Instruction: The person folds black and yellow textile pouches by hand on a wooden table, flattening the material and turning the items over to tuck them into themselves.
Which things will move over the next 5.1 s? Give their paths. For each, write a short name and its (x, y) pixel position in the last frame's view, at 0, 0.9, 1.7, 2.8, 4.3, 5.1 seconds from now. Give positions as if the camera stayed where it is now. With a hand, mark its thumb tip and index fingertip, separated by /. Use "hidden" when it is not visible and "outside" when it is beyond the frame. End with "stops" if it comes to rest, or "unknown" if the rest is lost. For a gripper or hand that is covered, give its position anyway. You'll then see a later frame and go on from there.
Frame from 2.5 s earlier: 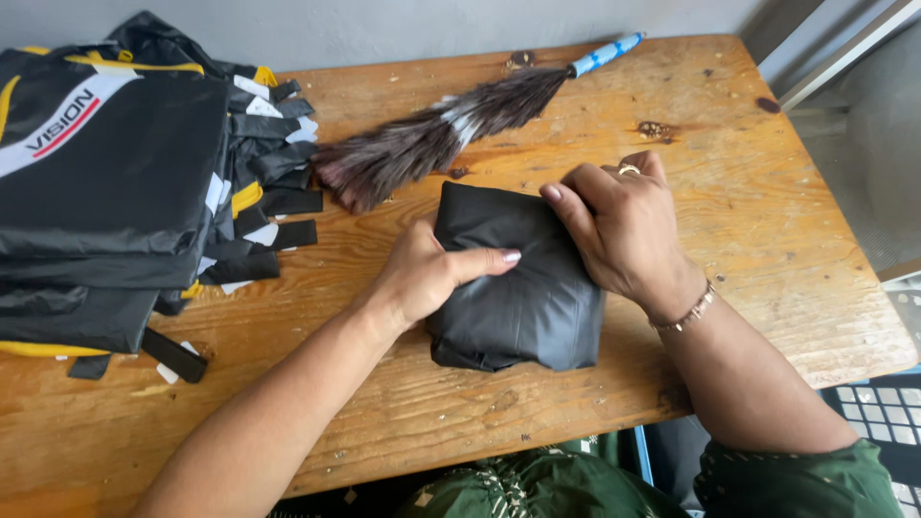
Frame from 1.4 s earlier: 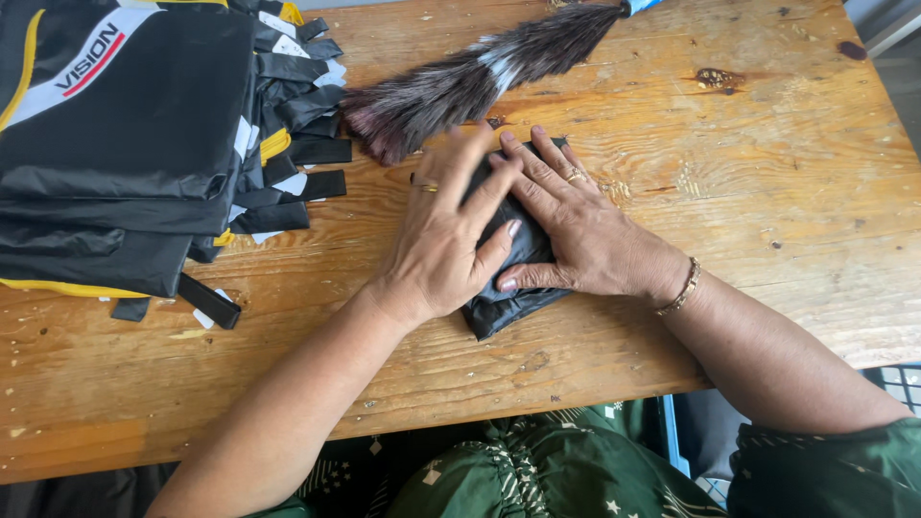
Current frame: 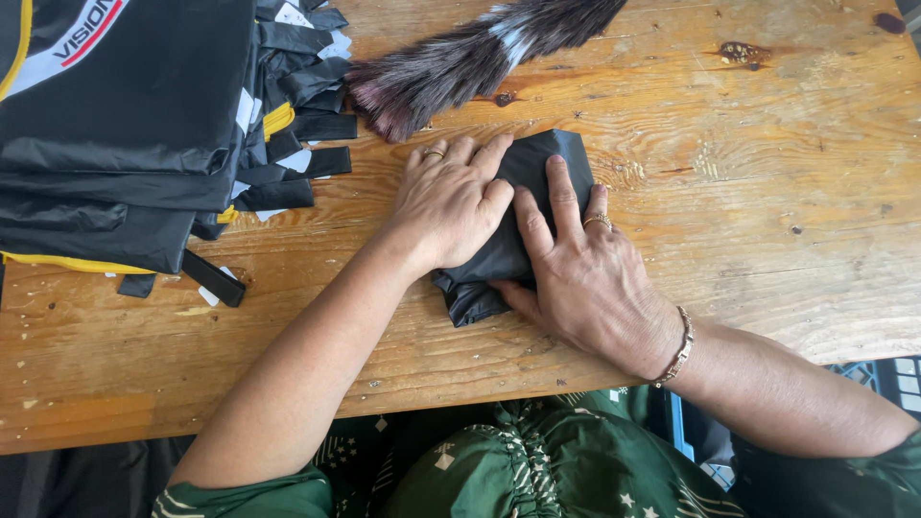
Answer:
folded black fabric pouch: (507, 233) (513, 233) (520, 238) (520, 243) (540, 237) (532, 186)
left hand: (498, 180)/(506, 133) (533, 185)/(495, 131) (527, 258)/(509, 151) (574, 275)/(535, 159) (514, 209)/(459, 190) (517, 239)/(453, 138)
right hand: (502, 292)/(520, 189) (587, 281)/(523, 195) (498, 258)/(510, 149) (475, 207)/(481, 120) (559, 205)/(614, 169) (586, 243)/(626, 67)

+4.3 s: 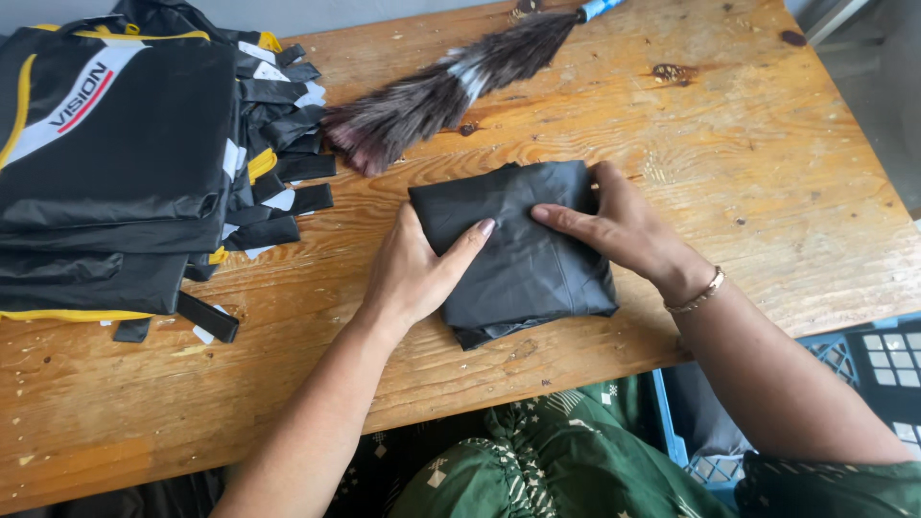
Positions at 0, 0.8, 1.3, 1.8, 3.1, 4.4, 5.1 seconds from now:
folded black fabric pouch: (514, 252) (496, 205) (475, 200) (470, 211) (473, 240) (469, 246) (463, 250)
left hand: (487, 228)/(436, 216) (489, 254)/(423, 169) (475, 245)/(389, 148) (466, 234)/(419, 197) (433, 175)/(408, 200) (420, 148)/(399, 182) (421, 161)/(404, 164)
right hand: (528, 221)/(575, 185) (550, 251)/(562, 98) (487, 228)/(486, 174) (488, 220)/(505, 176) (511, 304)/(502, 293) (440, 290)/(460, 186) (441, 291)/(457, 186)

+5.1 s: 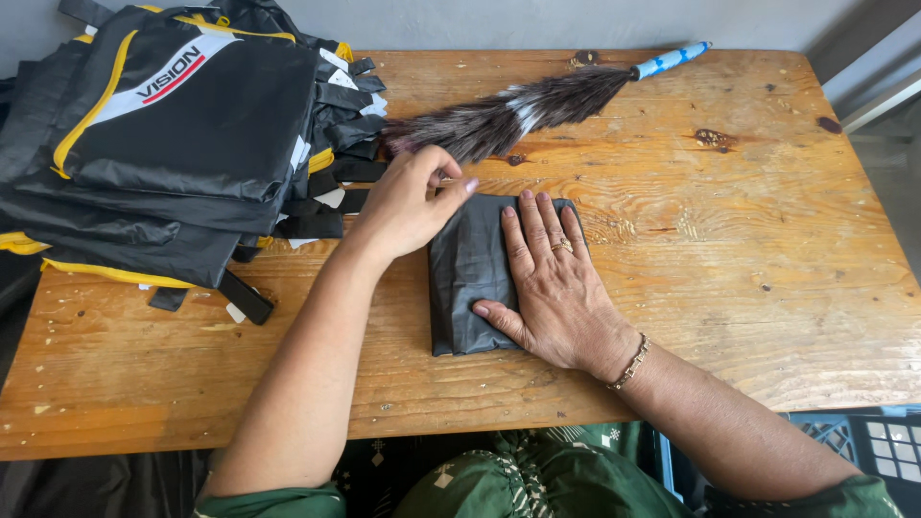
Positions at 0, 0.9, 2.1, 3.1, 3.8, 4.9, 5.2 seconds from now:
left hand: (472, 184)/(454, 185) (511, 207)/(473, 208) (494, 196)/(460, 166) (481, 190)/(442, 148) (496, 205)/(457, 135) (519, 258)/(494, 208) (512, 269)/(492, 209)
right hand: (473, 309)/(504, 213) (476, 310)/(513, 214) (468, 171)/(448, 187) (507, 225)/(516, 215) (475, 329)/(504, 231) (547, 283)/(560, 217) (506, 301)/(544, 207)

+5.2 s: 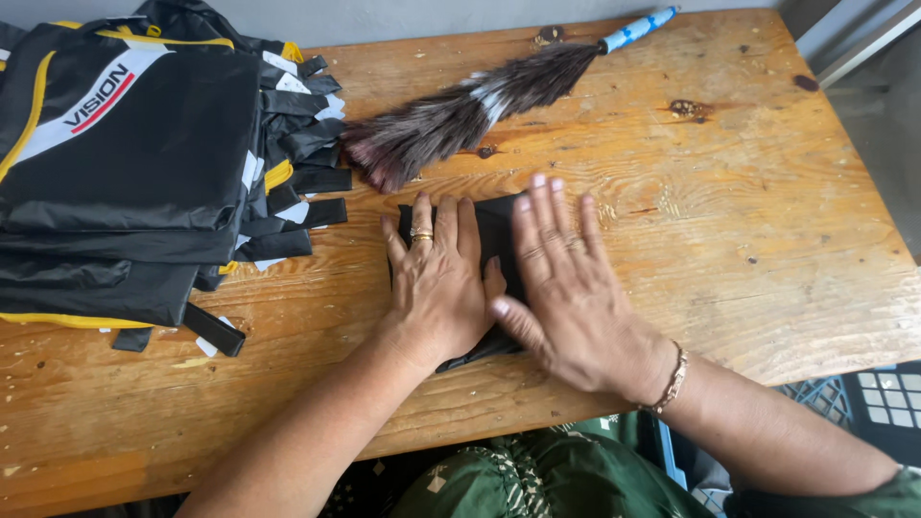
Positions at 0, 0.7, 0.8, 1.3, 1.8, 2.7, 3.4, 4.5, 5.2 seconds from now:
folded black fabric pouch: (486, 281) (499, 271) (481, 266) (476, 236) (514, 216) (525, 211) (513, 208) (511, 216) (519, 210)
left hand: (491, 268)/(465, 207) (486, 252)/(426, 176) (477, 240)/(366, 183) (475, 254)/(404, 168) (500, 274)/(433, 180) (465, 257)/(444, 187) (433, 233)/(432, 149) (453, 248)/(460, 183) (448, 261)/(425, 240)
right hand: (486, 307)/(516, 204) (513, 246)/(552, 170) (516, 250)/(558, 165) (526, 267)/(537, 163) (543, 281)/(567, 137) (452, 253)/(477, 239) (463, 250)/(492, 222) (452, 276)/(471, 249) (467, 253)/(477, 208)

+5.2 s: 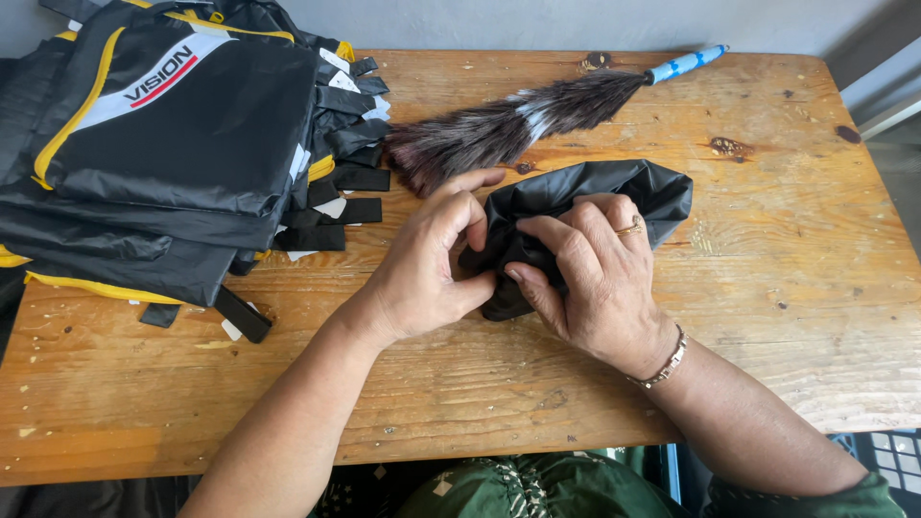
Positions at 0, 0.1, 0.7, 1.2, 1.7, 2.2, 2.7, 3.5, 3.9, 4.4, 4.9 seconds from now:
folded black fabric pouch: (568, 230) (571, 229) (586, 235) (616, 218) (600, 226) (597, 230) (555, 232) (555, 224) (566, 226) (573, 227) (584, 227)
left hand: (489, 273)/(471, 250) (494, 267)/(476, 246) (538, 260)/(486, 239) (569, 304)/(542, 251) (542, 288)/(527, 275) (588, 289)/(489, 189) (544, 277)/(494, 197) (537, 270)/(489, 189) (552, 280)/(490, 205) (552, 284)/(502, 208) (532, 287)/(500, 215)
right hand: (511, 267)/(527, 224) (512, 266)/(518, 211) (497, 261)/(521, 200) (543, 200)/(586, 168) (512, 219)/(556, 187) (496, 234)/(534, 201) (574, 271)/(619, 173) (613, 252)/(626, 213) (554, 301)/(586, 235) (538, 284)/(565, 267) (530, 299)/(552, 264)

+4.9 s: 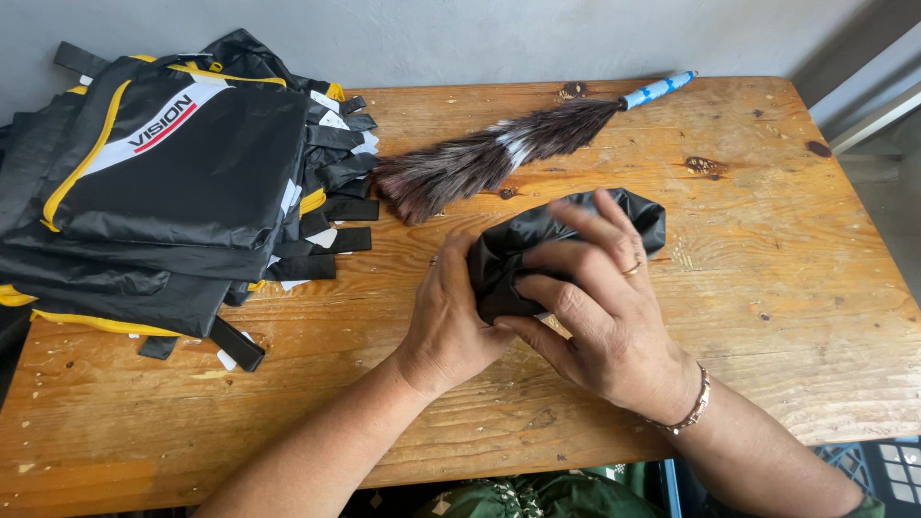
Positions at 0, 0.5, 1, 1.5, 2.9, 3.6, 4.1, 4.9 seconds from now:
folded black fabric pouch: (554, 250) (563, 255) (558, 258) (525, 253) (553, 309) (551, 263) (572, 282) (544, 263)
left hand: (513, 309)/(478, 241) (511, 305)/(483, 249) (529, 324)/(472, 230) (499, 288)/(449, 215) (530, 332)/(504, 275) (525, 312)/(475, 248) (513, 322)/(502, 273) (534, 317)/(476, 236)
right hand: (502, 321)/(520, 287) (489, 312)/(507, 298) (484, 345)/(508, 269) (578, 283)/(583, 221) (558, 284)/(554, 270) (501, 373)/(520, 295) (510, 330)/(539, 310) (535, 322)/(536, 260)

